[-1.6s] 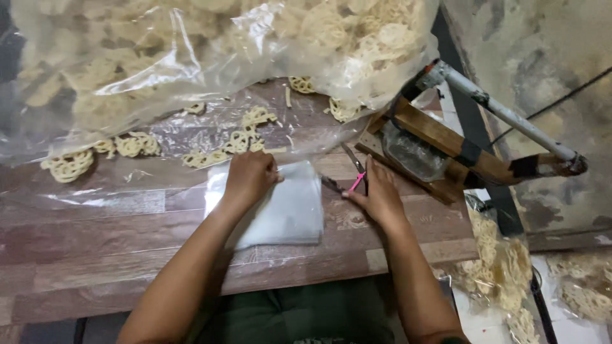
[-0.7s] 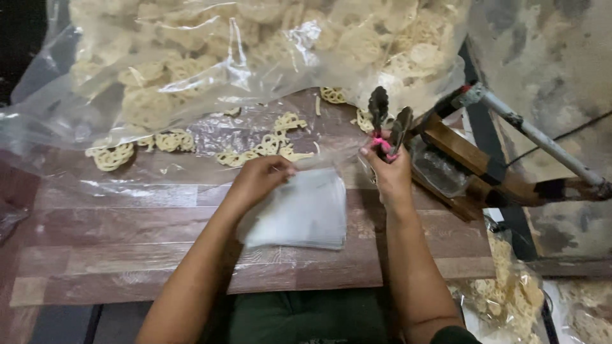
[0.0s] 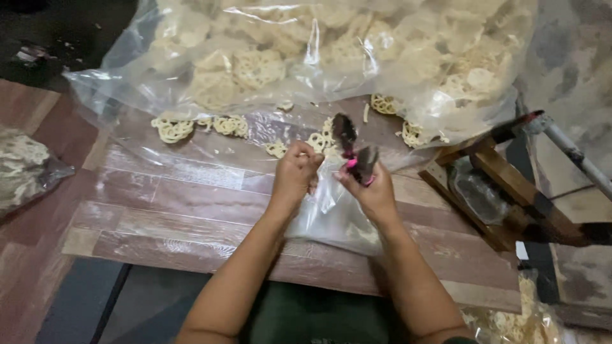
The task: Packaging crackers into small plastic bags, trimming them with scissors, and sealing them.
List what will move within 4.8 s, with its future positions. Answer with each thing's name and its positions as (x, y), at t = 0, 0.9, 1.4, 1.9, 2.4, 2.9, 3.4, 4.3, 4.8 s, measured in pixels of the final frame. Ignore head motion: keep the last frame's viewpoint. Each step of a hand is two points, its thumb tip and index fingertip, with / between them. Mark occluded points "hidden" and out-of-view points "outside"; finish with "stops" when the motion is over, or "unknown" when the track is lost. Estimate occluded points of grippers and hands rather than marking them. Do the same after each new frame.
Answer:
metal tongs with pink band: (353, 156) hidden hidden (314, 135) (334, 150) (340, 156) (353, 134) (336, 130) (346, 159)
small clear plastic bag: (325, 191) (224, 177) (225, 148) (222, 133) (285, 148) (296, 145) (295, 148) (288, 141) (285, 145)
round lattice cracker: hidden hidden hidden (289, 141) (316, 140) (328, 140) (327, 148) (317, 136) (302, 148)
broken lattice cracker: hidden hidden hidden hidden (315, 163) (310, 191) stops
left hand: (324, 155)/(316, 157) (208, 164)/(205, 158) (206, 131)/(207, 125) (243, 133)/(245, 127) (295, 140)/(291, 117) (283, 131)/(292, 114) (303, 133)/(304, 128) (304, 137)/(298, 117) (287, 126)/(289, 114)
right hand: (336, 177)/(349, 165) (261, 132)/(264, 128) (293, 125)/(302, 113) (316, 152)/(314, 129) (327, 168)/(331, 156) (344, 174)/(345, 145) (347, 158)/(355, 135) (327, 148)/(338, 128) (346, 183)/(350, 156)

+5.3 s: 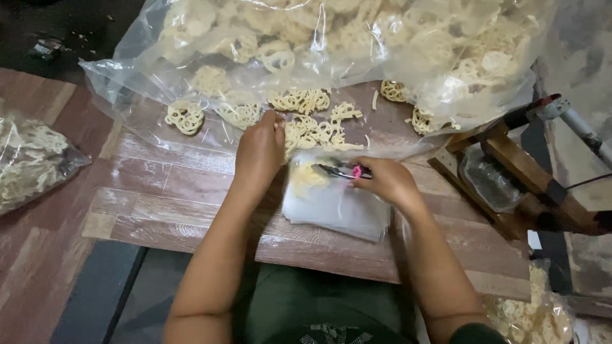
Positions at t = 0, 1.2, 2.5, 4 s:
metal tongs with pink band: (344, 171) (357, 162) (362, 119) (371, 120)
small clear plastic bag: (292, 136) (296, 129) (263, 128) (263, 113)
round lattice cracker: (298, 134) (299, 129) (274, 130) (255, 113)
broken lattice cracker: (308, 176) (335, 155) hidden hidden
left hand: (283, 130)/(282, 125) (320, 151)/(332, 132) (265, 123)/(270, 115) (293, 111)/(303, 99)
right hand: (352, 186)/(352, 167) (360, 166)/(352, 163) (364, 126)/(369, 107) (378, 132)/(379, 111)

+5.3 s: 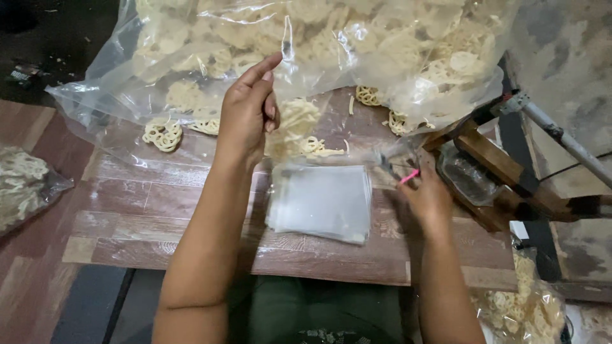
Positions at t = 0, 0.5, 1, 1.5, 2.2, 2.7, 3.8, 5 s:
metal tongs with pink band: (402, 172) (434, 189) stops
small clear plastic bag: (290, 129) (370, 154) (386, 181) (403, 196) (433, 191) (470, 182) (445, 198) (548, 298)
round lattice cracker: (290, 132) (370, 154) (385, 185) (398, 209) (425, 197) (460, 190) (439, 203) (541, 299)
left hand: (271, 75)/(279, 55) (385, 122)/(392, 102) (427, 163)/(422, 148) (458, 152)/(458, 143) (475, 165)/(482, 156) (529, 134)/(524, 137) (498, 160)/(491, 158) (405, 181)/(408, 177)
right hand: (397, 184)/(422, 159) (389, 150)/(403, 141) (437, 153)/(436, 147) (480, 168)/(477, 160) (515, 190)/(526, 174) (575, 188)/(572, 185) (553, 185)/(591, 190) (605, 290)/(598, 297)

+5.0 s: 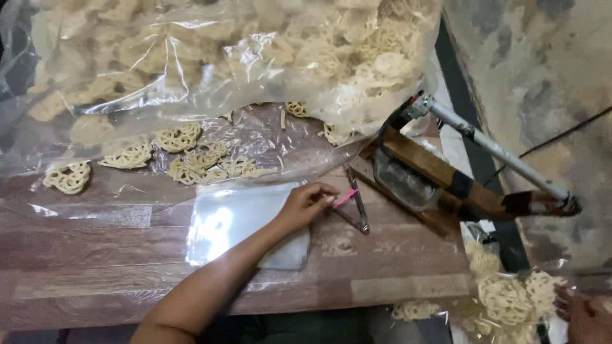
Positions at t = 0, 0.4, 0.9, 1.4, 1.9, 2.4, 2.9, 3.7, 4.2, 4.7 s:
metal tongs with pink band: (350, 199) (350, 199) (350, 199) (343, 188) (279, 187) (302, 167) (308, 173) (300, 169) (305, 169) (296, 160)
small clear plastic bag: (249, 225) (249, 225) (249, 225) (249, 225) (249, 225) (240, 221) (248, 225) (252, 215) (251, 217) (234, 214)
left hand: (333, 199)/(337, 193) (330, 210)/(334, 205) (326, 193)/(330, 189) (235, 208)/(238, 191) (240, 200)/(245, 193) (220, 192)/(220, 187) (204, 175)/(205, 179) (211, 179)/(212, 182) (208, 178)/(208, 187) (202, 175)/(194, 180)
right hand: (564, 282)/(558, 290) (535, 253)/(535, 268) (351, 225)/(377, 199) (349, 212)/(360, 194) (300, 206)/(299, 197) (316, 186)/(316, 189) (304, 182)/(308, 187) (304, 184)/(306, 191) (314, 185)/(315, 191) (296, 178)/(305, 174)

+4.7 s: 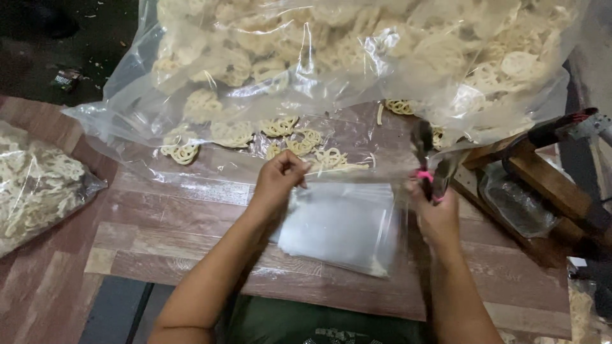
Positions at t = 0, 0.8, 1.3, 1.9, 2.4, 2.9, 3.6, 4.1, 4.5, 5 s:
metal tongs with pink band: (430, 168) (282, 149) (257, 147) (276, 139) (331, 175) (322, 158) (324, 122) (350, 161) (393, 150) (415, 136)
small clear plastic bag: (344, 212) (208, 201) (166, 208) (214, 171) (236, 154) (276, 159) (264, 154) (275, 153) (284, 140) (282, 140)
oval lattice cracker: (231, 133) (231, 133) (231, 133) (256, 132) (298, 173) (284, 154) (275, 157) (262, 154) (268, 141) (265, 142)
left hand: (314, 167)/(305, 171) (183, 173)/(186, 157) (122, 202)/(118, 184) (226, 159)/(221, 141) (270, 158)/(269, 134) (305, 174)/(311, 150) (258, 144)/(262, 134) (295, 147)/(292, 120) (309, 142)/(314, 121) (308, 145)/(316, 129)
right hand: (406, 182)/(412, 178) (290, 177)/(297, 131) (271, 160)/(275, 131) (293, 151)/(291, 132) (341, 188)/(336, 172) (329, 172)/(329, 164) (329, 137)/(334, 123) (357, 183)/(356, 167) (394, 167)/(399, 159) (406, 134)/(409, 139)

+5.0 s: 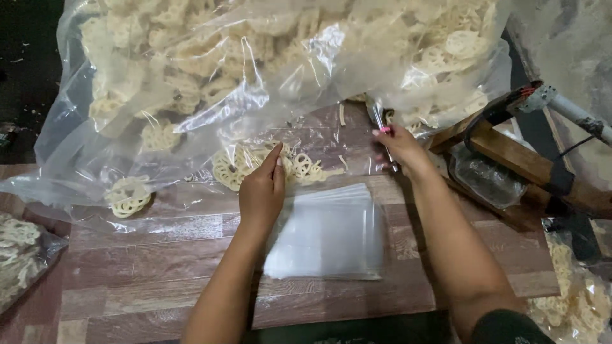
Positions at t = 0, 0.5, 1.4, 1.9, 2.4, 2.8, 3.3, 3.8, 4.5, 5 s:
metal tongs with pink band: (382, 132) (375, 140) (336, 195) (342, 189) (416, 208) (428, 211) (415, 202) (345, 178) (292, 143) hidden
small clear plastic bag: (249, 164) (248, 168) (258, 171) (258, 168) (265, 160) (249, 168) (239, 168) (218, 169) (201, 174) (197, 176)
oval lattice cracker: (232, 167) (232, 170) (243, 174) (241, 169) (254, 155) (235, 169) (225, 169) (208, 170) (192, 175) (190, 176)
round lattice cracker: (358, 97) (349, 113) (308, 155) (308, 160) (301, 255) stops
left hand: (276, 164)/(282, 146) (274, 164)/(278, 146) (297, 168)/(293, 142) (305, 167)/(303, 142) (282, 152)/(286, 129) (284, 162)/(286, 142) (276, 163)/(279, 141) (247, 162)/(251, 145) (230, 177)/(234, 157) (227, 177)/(232, 156)
right hand: (373, 131)/(377, 135) (372, 136)/(370, 140) (347, 218)/(342, 202) (356, 212)/(346, 191) (414, 224)/(432, 192) (345, 227)/(348, 196) (416, 222)/(441, 178) (360, 196)/(357, 160) (315, 151)/(313, 124) (262, 121)/(259, 113)

